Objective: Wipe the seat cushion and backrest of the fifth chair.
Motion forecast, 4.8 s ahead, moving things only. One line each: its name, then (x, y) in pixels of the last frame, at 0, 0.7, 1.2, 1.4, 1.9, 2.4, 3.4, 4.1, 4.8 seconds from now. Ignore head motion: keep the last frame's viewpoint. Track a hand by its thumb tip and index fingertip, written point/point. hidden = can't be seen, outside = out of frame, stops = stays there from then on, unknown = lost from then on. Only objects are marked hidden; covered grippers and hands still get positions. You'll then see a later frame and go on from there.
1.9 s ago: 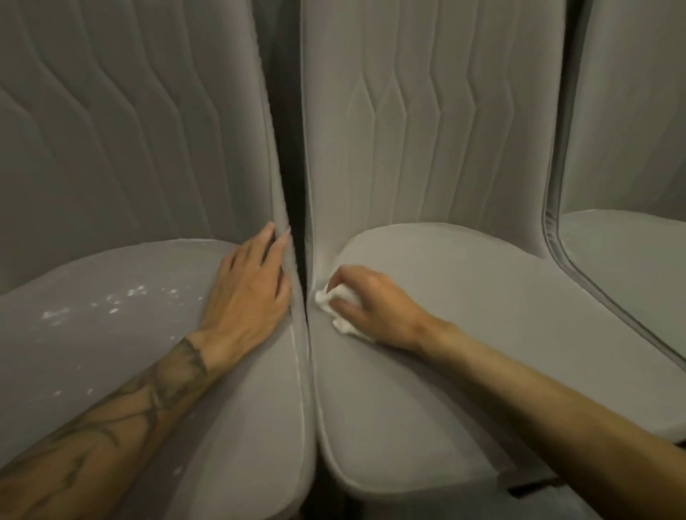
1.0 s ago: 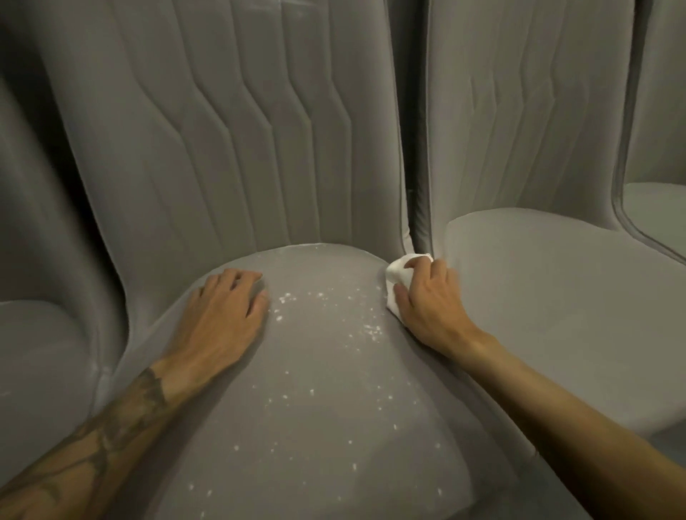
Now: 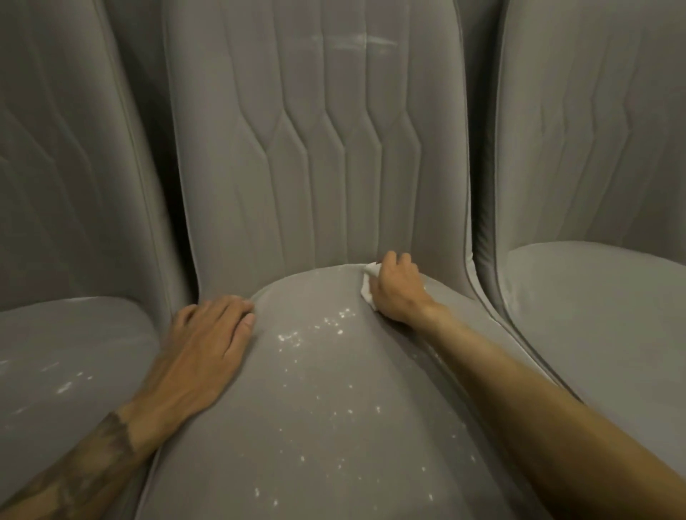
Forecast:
white cleaning cloth: (372, 284) (370, 273) (344, 271) (320, 280) (352, 281) (412, 289) (418, 342) (444, 331) (482, 356)
left hand: (244, 316)/(253, 319) (247, 321)/(250, 321) (247, 322)/(251, 321) (248, 323)/(250, 321) (246, 323)/(249, 322) (246, 323)/(248, 326) (249, 339)/(248, 341) (246, 350)/(245, 345) (242, 348)/(243, 348)
right hand: (377, 274)/(385, 267) (371, 270)/(387, 258) (341, 272)/(351, 258) (320, 283)/(325, 273) (355, 283)/(359, 275) (414, 292)/(417, 279) (417, 355)/(419, 341) (440, 341)/(447, 326) (477, 364)/(481, 347)

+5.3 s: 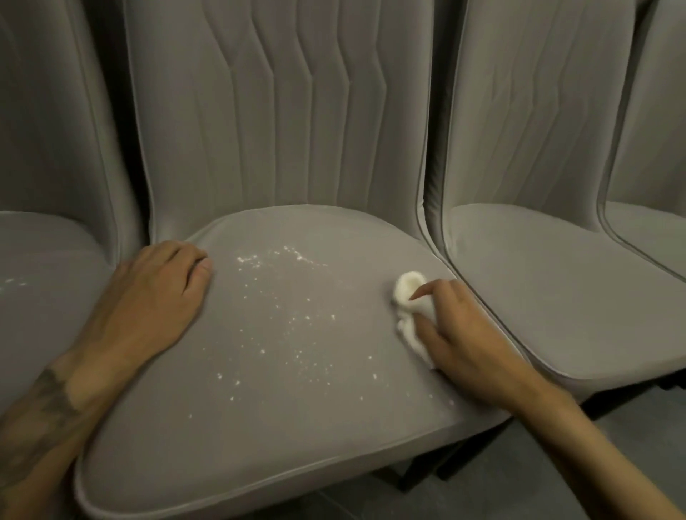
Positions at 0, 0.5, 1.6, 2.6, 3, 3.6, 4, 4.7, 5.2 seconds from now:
white cleaning cloth: (414, 311) (367, 362) (352, 271) (307, 272) (284, 263) (291, 230) (266, 235) (178, 270) (187, 296)
left hand: (201, 264)/(200, 267) (200, 265)/(199, 267) (197, 266)/(198, 269) (199, 263)/(201, 271) (199, 264)/(202, 270) (198, 263)/(203, 268) (195, 264)/(200, 267) (134, 289)/(147, 291) (122, 301)/(146, 289)
right hand: (408, 320)/(411, 305) (358, 381)/(359, 355) (348, 278)/(356, 270) (308, 277)/(312, 265) (285, 266)/(288, 253) (293, 230)/(297, 220) (268, 237)/(269, 225) (181, 274)/(189, 263) (192, 297)/(193, 283)

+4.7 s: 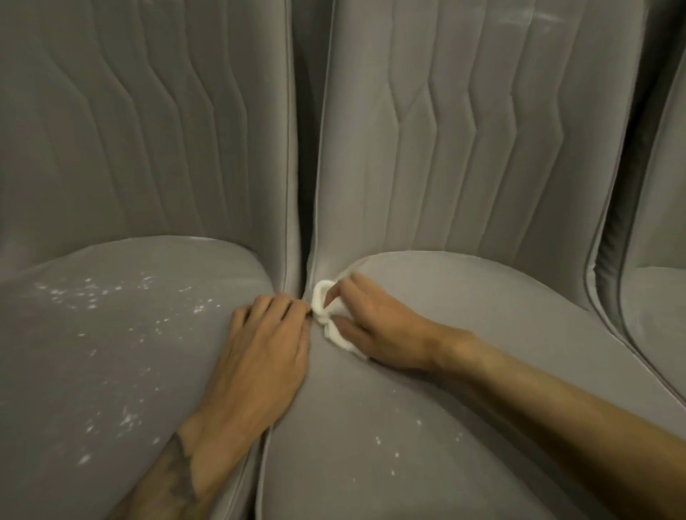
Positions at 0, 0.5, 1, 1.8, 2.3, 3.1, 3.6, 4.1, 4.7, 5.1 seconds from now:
white cleaning cloth: (332, 311) (341, 340) (386, 329) (376, 342) (422, 319) (475, 362) (441, 446) (380, 483) (362, 427) (334, 458)
left hand: (299, 326)/(305, 327) (287, 334)/(305, 324) (295, 323)/(303, 322) (300, 317)/(304, 319) (300, 323)/(301, 325) (303, 326)/(299, 325) (303, 326)/(298, 324) (302, 325)/(297, 323) stops
right hand: (335, 316)/(340, 305) (346, 343)/(347, 328) (391, 332)/(389, 315) (376, 347)/(376, 327) (424, 322)/(427, 306) (474, 370)/(479, 357) (428, 465)/(437, 438) (369, 508)/(375, 467) (366, 436)/(376, 414) (336, 467)/(342, 435)

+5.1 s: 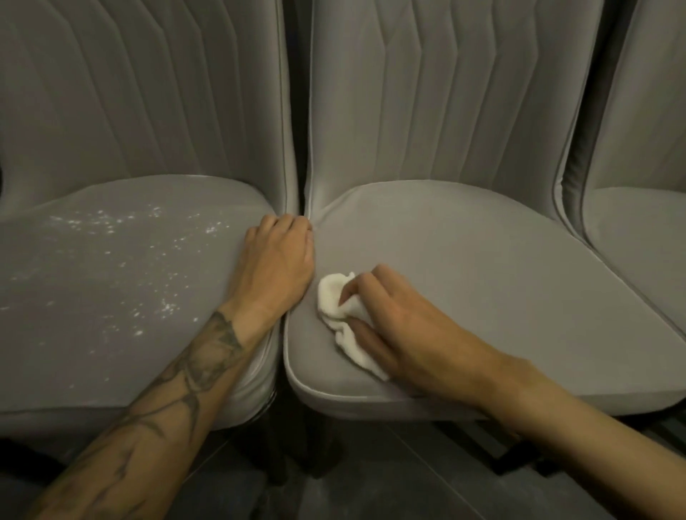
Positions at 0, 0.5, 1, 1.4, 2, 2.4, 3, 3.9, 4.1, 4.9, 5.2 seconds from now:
white cleaning cloth: (345, 315) (379, 376) (344, 395) (447, 394) (534, 380) (464, 313) (342, 238) (313, 273) (294, 304) (500, 210) (471, 193)
left hand: (305, 231)/(302, 236) (303, 231)/(302, 237) (308, 247)/(307, 244) (308, 261)/(308, 253) (305, 261)/(306, 252) (309, 257)/(307, 256) (312, 259)/(311, 258) (277, 232)/(286, 227) (278, 226)/(287, 227) (335, 218)/(329, 224) (334, 222)/(329, 224)
right hand: (347, 318)/(350, 302) (379, 394)/(378, 373) (342, 410)/(347, 397) (449, 404)/(455, 400) (536, 392)/(538, 380) (466, 323)/(466, 313) (345, 228)/(352, 220) (308, 258)/(308, 247) (291, 290)/(291, 278) (510, 209)/(527, 204) (480, 192)/(484, 185)

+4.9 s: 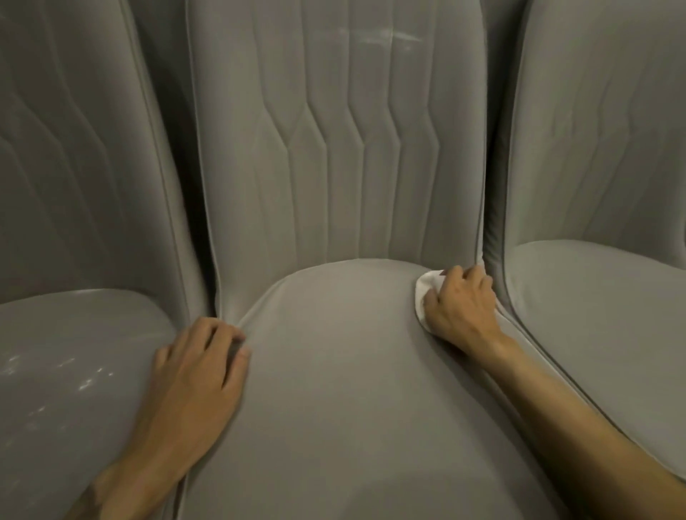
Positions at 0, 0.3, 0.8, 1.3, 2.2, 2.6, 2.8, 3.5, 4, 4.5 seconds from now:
white cleaning cloth: (430, 292) (399, 274) (392, 268) (396, 267) (342, 264) (319, 267) (296, 275) (275, 289) (240, 332) (235, 316)
left hand: (244, 350)/(241, 350) (244, 353)/(241, 350) (243, 353)/(238, 347) (246, 354)/(242, 349) (244, 354)/(242, 351) (243, 353)/(241, 349) (242, 350)/(241, 350) (237, 348)/(239, 346) (198, 360)/(219, 338) (203, 356)/(219, 338)
right hand: (439, 292)/(454, 284) (408, 274)/(411, 264) (390, 265)/(398, 262) (391, 266)/(401, 262) (349, 269)/(347, 262) (322, 276)/(314, 268) (298, 284)/(287, 280) (275, 298)/(266, 293) (249, 350)/(236, 346) (251, 325)/(234, 321)

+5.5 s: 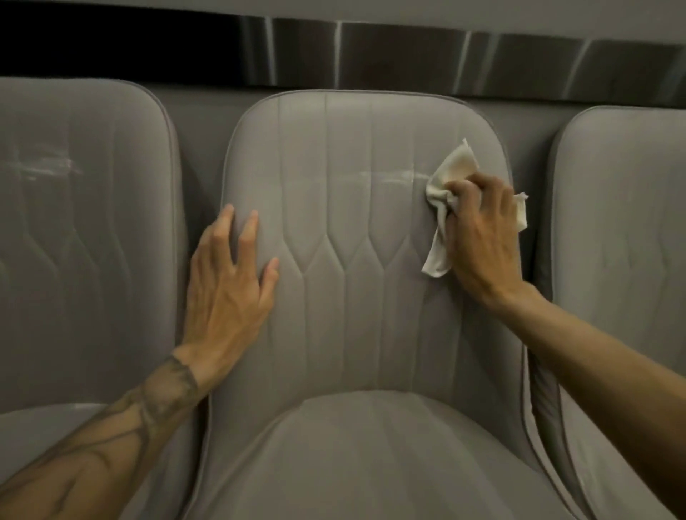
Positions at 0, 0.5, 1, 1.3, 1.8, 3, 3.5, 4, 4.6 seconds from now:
white cleaning cloth: (453, 201) (438, 190) (432, 197) (445, 138) (432, 152) (449, 192) (439, 270) (433, 210) (391, 206)
right hand: (450, 210)/(457, 189) (430, 191)/(445, 182) (426, 198)/(432, 188) (444, 133)/(454, 123) (425, 160)/(440, 148) (446, 200)/(454, 188) (445, 286)/(443, 260) (429, 214)/(439, 203) (387, 214)/(397, 205)

